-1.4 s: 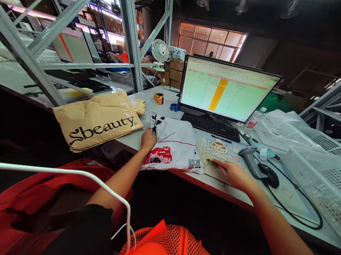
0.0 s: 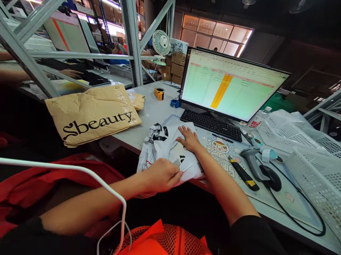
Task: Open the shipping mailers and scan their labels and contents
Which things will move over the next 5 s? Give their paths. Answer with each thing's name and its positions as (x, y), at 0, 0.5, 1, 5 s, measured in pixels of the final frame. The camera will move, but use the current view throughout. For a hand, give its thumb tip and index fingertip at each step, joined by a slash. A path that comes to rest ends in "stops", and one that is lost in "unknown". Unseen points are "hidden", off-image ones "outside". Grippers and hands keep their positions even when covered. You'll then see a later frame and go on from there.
white plastic mailer with red print: (168, 152) (170, 160) (166, 163) (166, 165)
left hand: (182, 175)/(173, 181) (157, 176)/(157, 178) (166, 175)/(183, 167) outside/(219, 231)
right hand: (176, 139)/(178, 128) (185, 133)/(184, 129) (190, 179)/(190, 161) (259, 162)/(266, 160)

